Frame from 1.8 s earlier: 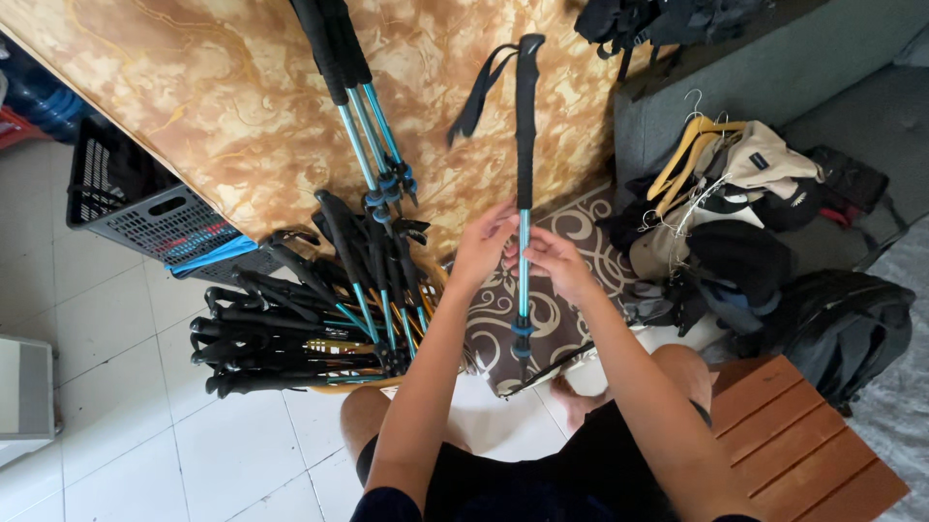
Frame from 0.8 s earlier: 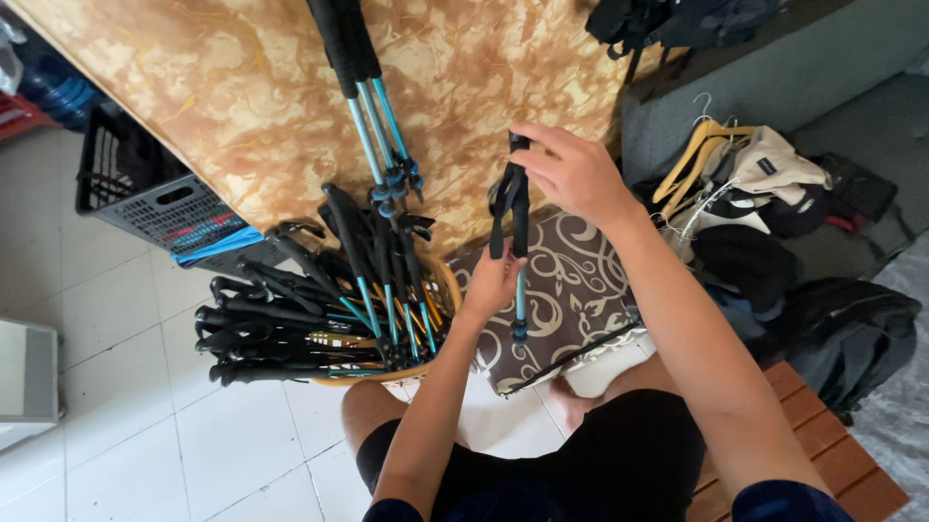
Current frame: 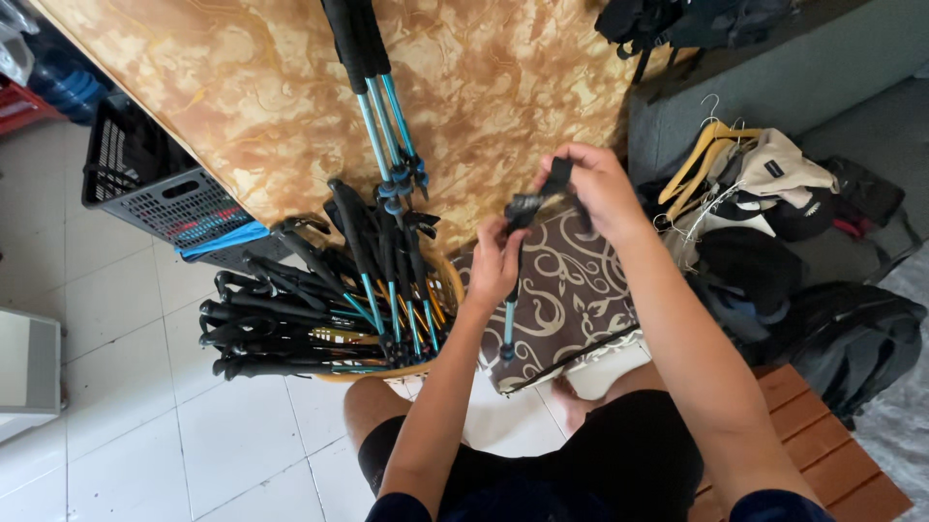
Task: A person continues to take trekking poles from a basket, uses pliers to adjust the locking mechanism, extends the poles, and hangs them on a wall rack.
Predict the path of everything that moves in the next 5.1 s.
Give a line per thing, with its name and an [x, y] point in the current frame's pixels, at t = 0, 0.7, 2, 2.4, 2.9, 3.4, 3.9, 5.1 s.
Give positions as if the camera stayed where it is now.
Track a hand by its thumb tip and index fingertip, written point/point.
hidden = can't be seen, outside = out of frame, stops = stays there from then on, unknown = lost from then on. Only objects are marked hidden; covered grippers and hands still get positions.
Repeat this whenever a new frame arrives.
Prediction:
teal trekking pole with black grip: [515, 271] [519, 270] [480, 261] [441, 256] [406, 221] [371, 129] [358, 49] [361, 60]
left hand: [531, 231]/[515, 216] [528, 236]/[543, 254] [488, 226]/[478, 198] [440, 196]/[423, 171] [407, 149]/[384, 120] outside outside [369, 61]/[348, 66]
right hand: [539, 167]/[540, 177] [548, 164]/[551, 157] [455, 156]/[455, 156] [390, 98]/[389, 93] [328, 14]/outside outside outside outside

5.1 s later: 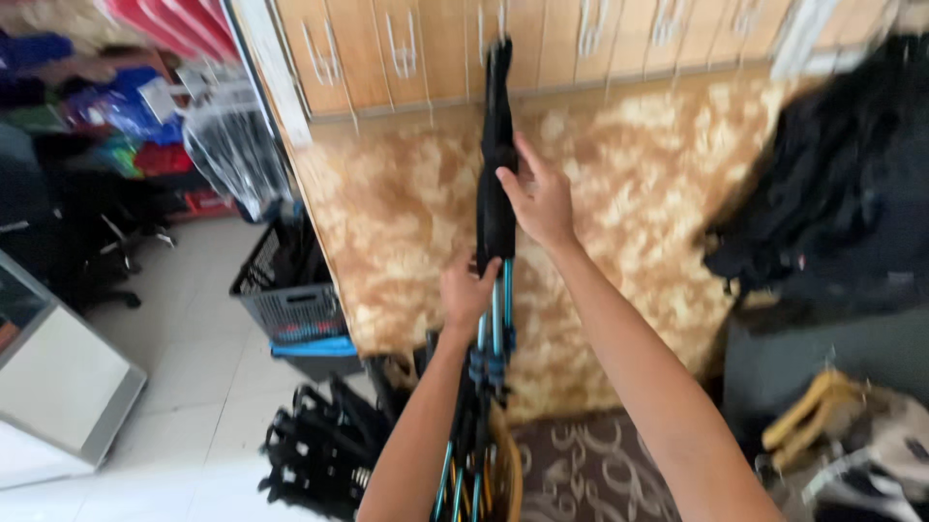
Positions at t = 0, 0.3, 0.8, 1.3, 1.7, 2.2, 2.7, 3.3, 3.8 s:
teal trekking pole with black grip: [501, 261] [510, 278] stops
left hand: [505, 260]/[486, 259] [507, 340]/[497, 325] [501, 451]/[494, 441] [510, 357]/[481, 332] [490, 367]/[488, 347] [496, 390]/[499, 377] [480, 405]/[488, 390] [475, 437]/[474, 409] [439, 423]/[419, 408]
right hand: [497, 170]/[515, 128] [498, 302]/[505, 275] [484, 446]/[492, 429] [487, 382]/[505, 351] [498, 364]/[518, 358] [482, 368]/[499, 365] [474, 413]/[471, 382] [473, 397]/[469, 387] [453, 437]/[458, 416]

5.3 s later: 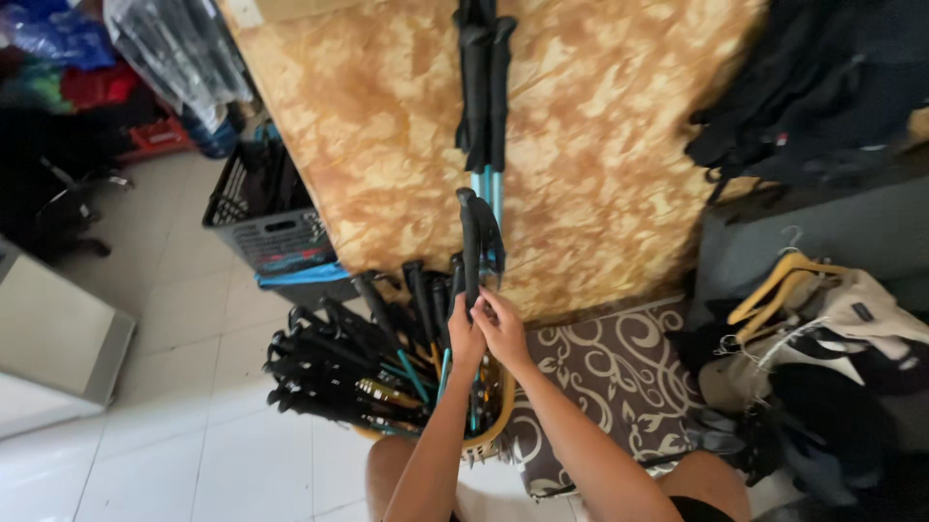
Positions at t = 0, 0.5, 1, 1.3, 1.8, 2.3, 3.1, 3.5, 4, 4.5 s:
teal trekking pole with black grip: [470, 302] [542, 311] [611, 299] [627, 284] [610, 263] [496, 266] [569, 343] [587, 371] [581, 386] [594, 385]
left hand: [497, 298]/[494, 297] [562, 297]/[560, 310] [645, 301]/[641, 280] [646, 328]/[636, 302] [620, 340]/[611, 297] [593, 289]/[585, 279] [627, 286]/[624, 259] [644, 308]/[628, 279] [630, 294]/[637, 283] [630, 293]/[618, 289]
right hand: [463, 307]/[470, 280] [552, 336]/[557, 305] [595, 343]/[599, 318] [606, 331]/[606, 314] [592, 315]/[596, 295] [603, 305]/[629, 278] [618, 298]/[645, 247] [615, 274]/[641, 255] [612, 285]/[621, 272] [602, 315]/[621, 289]

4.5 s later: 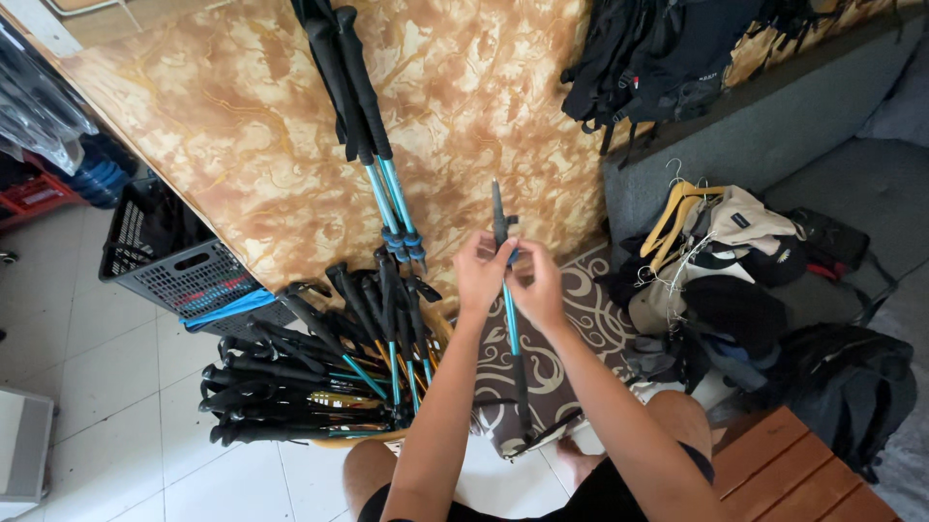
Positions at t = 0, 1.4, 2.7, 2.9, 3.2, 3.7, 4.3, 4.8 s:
teal trekking pole with black grip: [514, 336] [488, 346] [491, 296] [492, 302] [497, 308] [495, 313] [497, 320] [503, 332]
left hand: [518, 243]/[508, 242] [509, 262]/[501, 235] [500, 243]/[493, 208] [493, 240]/[497, 222] [506, 239]/[507, 222] [510, 240]/[512, 224] [526, 247]/[527, 240] [530, 252]/[528, 250]
right hand: [500, 269]/[509, 242] [490, 256]/[491, 242] [510, 236]/[505, 229] [499, 245]/[500, 230] [504, 240]/[505, 228] [508, 243]/[507, 232] [506, 220]/[509, 188] [507, 227]/[513, 198]

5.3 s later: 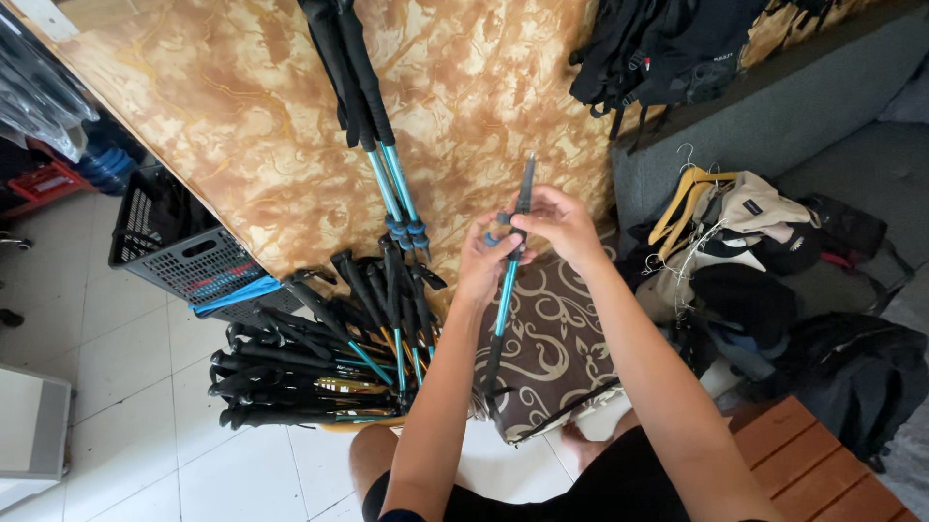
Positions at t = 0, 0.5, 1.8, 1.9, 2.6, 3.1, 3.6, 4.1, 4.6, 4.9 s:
teal trekking pole with black grip: [502, 318] [508, 324] [512, 338] [508, 341] [497, 347] [504, 343] [505, 356] [489, 338] [493, 347] [499, 347]
left hand: [526, 237]/[509, 212] [529, 234]/[530, 227] [532, 250]/[531, 248] [528, 255]/[527, 254] [524, 251]/[523, 241] [536, 276]/[511, 232] [534, 277]/[519, 245] [514, 254]/[505, 231] [524, 257]/[514, 236] [527, 255]/[518, 231]
right hand: [504, 225]/[511, 196] [507, 209]/[502, 191] [492, 219]/[511, 208] [496, 228]/[513, 218] [493, 218]/[506, 216] [494, 220]/[504, 214] [496, 221]/[506, 215] [503, 257]/[504, 243] [516, 248]/[514, 249] [522, 249]/[520, 249]

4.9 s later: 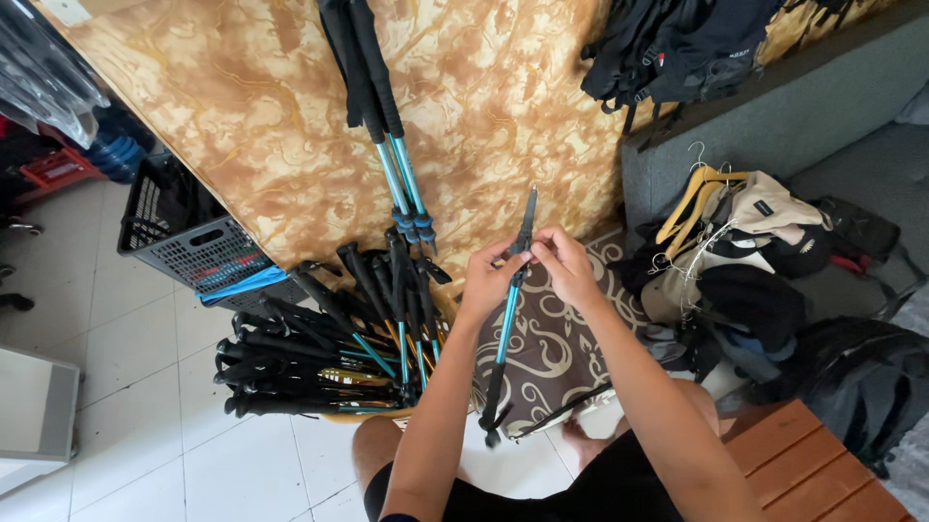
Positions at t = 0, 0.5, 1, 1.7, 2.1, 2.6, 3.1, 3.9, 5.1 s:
teal trekking pole with black grip: [504, 342] [505, 332] [511, 343] [516, 335] [528, 320] [511, 318] [508, 327] stops
left hand: [535, 251]/[527, 226] [540, 252]/[539, 236] [540, 257]/[537, 247] [533, 247]/[522, 234] [531, 260]/[520, 235] [524, 252]/[523, 234] [544, 263]/[530, 226] [540, 262]/[536, 255] [544, 269]/[540, 257]
right hand: [530, 244]/[528, 245] [505, 255]/[517, 233] [506, 242]/[521, 237] [511, 282]/[519, 259] [528, 260]/[538, 238] [530, 258]/[528, 250] [522, 257]/[533, 245] [520, 260]/[535, 248] [547, 255]/[543, 263]

